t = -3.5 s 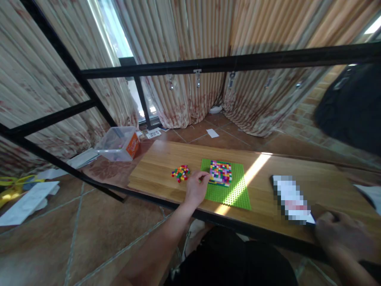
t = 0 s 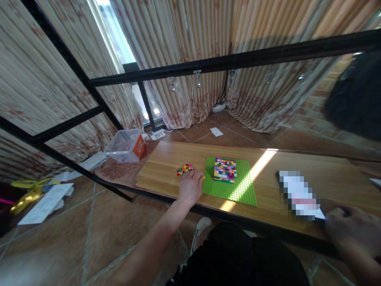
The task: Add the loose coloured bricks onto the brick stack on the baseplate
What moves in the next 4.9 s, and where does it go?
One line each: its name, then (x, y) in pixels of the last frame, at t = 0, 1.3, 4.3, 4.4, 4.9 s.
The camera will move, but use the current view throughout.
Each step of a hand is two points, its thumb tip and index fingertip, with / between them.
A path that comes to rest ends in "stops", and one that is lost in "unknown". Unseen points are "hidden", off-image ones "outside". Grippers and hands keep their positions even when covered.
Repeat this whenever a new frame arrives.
small yellow brick: (204, 177) (219, 172) hidden hidden hidden
left hand: (201, 179)/(204, 179) (218, 173)/(221, 173) (208, 179)/(213, 178) (213, 178)/(219, 178) (224, 175)/(227, 174)

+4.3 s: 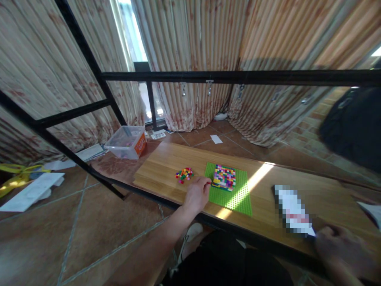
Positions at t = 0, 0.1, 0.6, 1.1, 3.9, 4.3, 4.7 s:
left hand: (208, 185)/(212, 184) (213, 184)/(218, 185) (224, 182)/(226, 182) (223, 182)/(224, 187) (182, 185)/(185, 183) (183, 185)/(186, 184) (184, 183)/(189, 180)

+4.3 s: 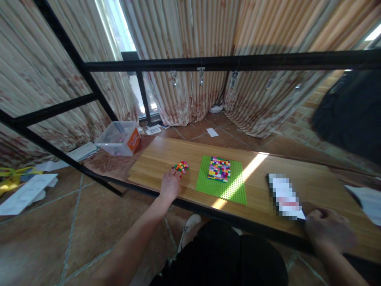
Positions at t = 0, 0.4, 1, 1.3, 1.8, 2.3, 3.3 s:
small dark brick: hidden hidden hidden (208, 175) (219, 171) (214, 172) hidden
left hand: (178, 179)/(182, 177) (180, 177)/(185, 174) (182, 175)/(186, 172) (205, 176)/(209, 177) (217, 176)/(220, 173) (212, 175)/(217, 174) (220, 174)/(222, 175)

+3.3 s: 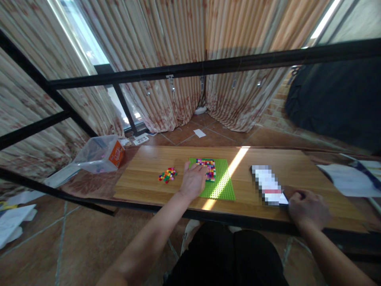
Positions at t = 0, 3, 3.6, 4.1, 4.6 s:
small red brick: (166, 181) (178, 181) hidden hidden hidden
left hand: (205, 176)/(208, 176) (182, 183)/(181, 182) (205, 177)/(209, 178) (205, 177)/(211, 173) (206, 175)/(210, 174)

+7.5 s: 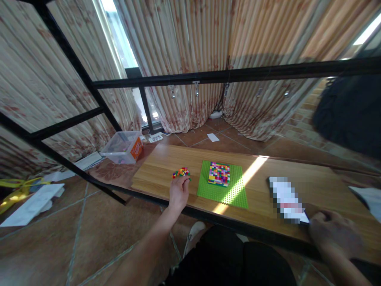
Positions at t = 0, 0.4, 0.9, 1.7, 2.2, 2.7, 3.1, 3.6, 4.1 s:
small orange brick: hidden (184, 179) (184, 179) (184, 179) (184, 179) (182, 180) (209, 182) hidden hidden
left hand: (188, 181)/(191, 179) (222, 180)/(223, 182) (224, 178)/(225, 179) (222, 185)/(225, 180) (209, 188)/(210, 177) (184, 184)/(185, 184) (206, 185)/(211, 185) (227, 179)/(231, 180) (227, 180)/(232, 179)

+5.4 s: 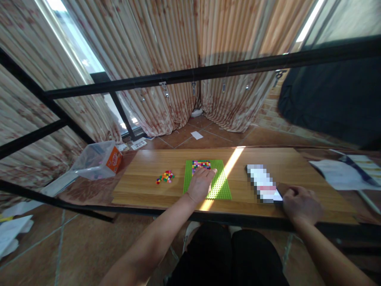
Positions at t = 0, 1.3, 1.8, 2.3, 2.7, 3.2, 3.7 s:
left hand: (210, 178)/(217, 172) (169, 183)/(172, 182) (174, 182)/(177, 182) (207, 179)/(210, 179) (209, 177)/(211, 177) (209, 176)/(211, 177) (208, 181)/(212, 178)

